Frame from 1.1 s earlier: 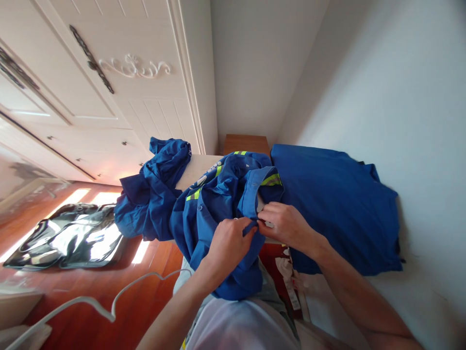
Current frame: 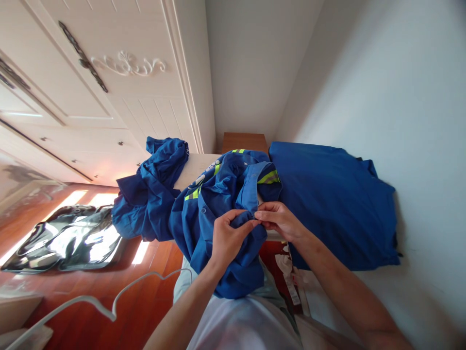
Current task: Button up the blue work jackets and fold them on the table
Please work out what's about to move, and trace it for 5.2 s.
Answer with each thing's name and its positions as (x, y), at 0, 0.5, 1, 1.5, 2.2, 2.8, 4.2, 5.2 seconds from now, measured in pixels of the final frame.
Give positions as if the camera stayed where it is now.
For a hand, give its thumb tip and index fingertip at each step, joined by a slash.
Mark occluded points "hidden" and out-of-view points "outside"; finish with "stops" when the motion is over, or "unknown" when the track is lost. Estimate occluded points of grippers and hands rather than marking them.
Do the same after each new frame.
blue work jacket with yellow reflective stripes: (217, 209) (218, 208) (218, 208) (216, 214) (218, 212) (218, 212) (215, 211) (238, 222)
left hand: (258, 220)/(252, 217) (256, 218)/(251, 214) (256, 215)/(241, 211) (258, 205)/(246, 199) (256, 210)/(253, 203) (257, 209)/(245, 206) (252, 203)/(239, 199) (99, 242)/(89, 227)
right hand: (255, 215)/(258, 218) (248, 211)/(258, 216) (252, 201)/(258, 213) (252, 209)/(251, 211) (256, 200)/(262, 204) (255, 198)/(260, 206) (255, 198)/(256, 202) (370, 144)/(371, 145)

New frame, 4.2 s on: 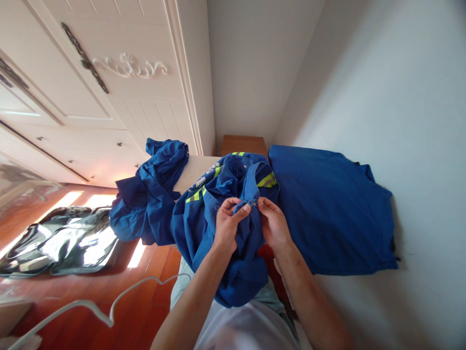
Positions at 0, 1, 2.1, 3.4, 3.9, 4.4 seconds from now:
blue work jacket with yellow reflective stripes: (216, 215) (240, 227) (242, 218) (267, 150) (223, 234) (229, 226)
left hand: (253, 207)/(239, 202) (98, 247)/(88, 231) (163, 203)/(161, 209) unknown
right hand: (256, 201)/(257, 205) (368, 150)/(369, 151) (284, 130)/(280, 128) unknown

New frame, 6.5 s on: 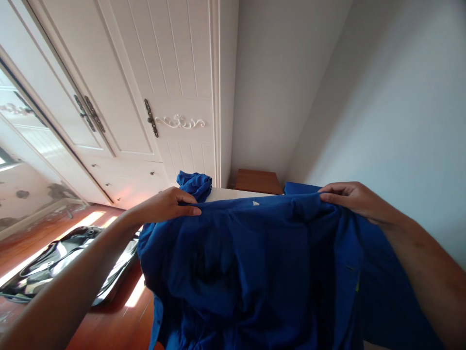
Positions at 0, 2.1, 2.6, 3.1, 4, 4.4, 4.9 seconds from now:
blue work jacket with yellow reflective stripes: (251, 272) (245, 234) (242, 227) (238, 235) (237, 242) stops
left hand: (200, 213)/(195, 217) (221, 164)/(214, 167) (213, 161)/(209, 162) (212, 175)/(204, 170) (186, 235)/(176, 228) (191, 239)/(188, 237) (262, 265)/(260, 252)
right hand: (322, 197)/(318, 198) (273, 168)/(279, 169) (282, 164)/(282, 163) unknown

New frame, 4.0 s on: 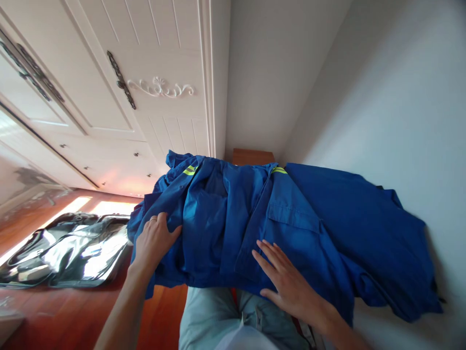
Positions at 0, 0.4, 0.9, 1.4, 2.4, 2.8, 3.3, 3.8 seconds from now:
blue work jacket with yellow reflective stripes: (237, 228) (233, 232) (236, 230) (229, 233) (238, 231) (242, 232) (241, 234) (244, 237)
left hand: (179, 224)/(168, 216) (185, 229)/(182, 227) (266, 254)/(261, 238) (164, 264)/(144, 259) (235, 273)/(243, 249) (228, 309)/(228, 295) (232, 273)/(234, 274) (237, 283)/(236, 287)
right hand: (263, 289)/(250, 252) (264, 258)/(258, 254) (270, 275)/(263, 269) (265, 270)/(261, 267) unknown

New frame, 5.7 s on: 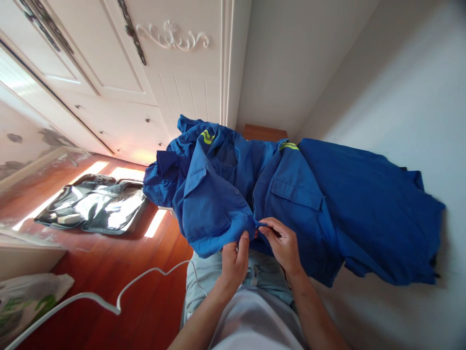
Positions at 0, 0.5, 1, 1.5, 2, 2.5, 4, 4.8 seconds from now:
left hand: (250, 233)/(254, 235) (253, 234)/(256, 237) (251, 233)/(254, 242) (253, 232)/(255, 245) (248, 234)/(256, 242) (248, 225)/(252, 227) (252, 221)/(256, 220) (246, 223)/(247, 211)
right hand: (260, 227)/(256, 226) (257, 226)/(250, 225) (257, 228)/(252, 224) (258, 225)/(254, 221) (258, 223)/(254, 219) (252, 220)/(257, 218) (261, 219)/(257, 207) (258, 208)/(250, 201)

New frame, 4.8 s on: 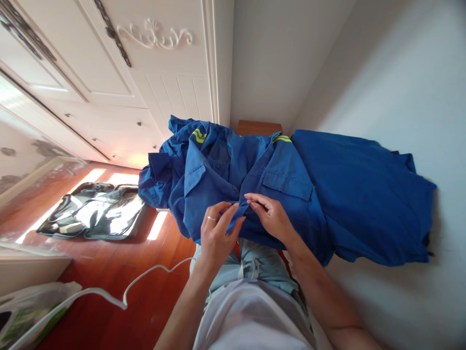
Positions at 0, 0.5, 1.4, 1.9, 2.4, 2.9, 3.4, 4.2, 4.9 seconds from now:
left hand: (240, 218)/(240, 207) (244, 207)/(248, 196) (251, 195)/(241, 194) (249, 193)/(237, 193) (250, 193)/(238, 194) (250, 195)/(240, 196) (251, 196)/(242, 195) (251, 197)/(245, 196) (249, 200)/(245, 198)
right hand: (251, 203)/(243, 197) (249, 199)/(243, 193) (252, 194)/(249, 187) (253, 201)/(252, 185) (255, 202)/(256, 183) (256, 199)/(255, 186) (256, 200)/(255, 189) (260, 201)/(259, 192) (256, 204)/(252, 192)

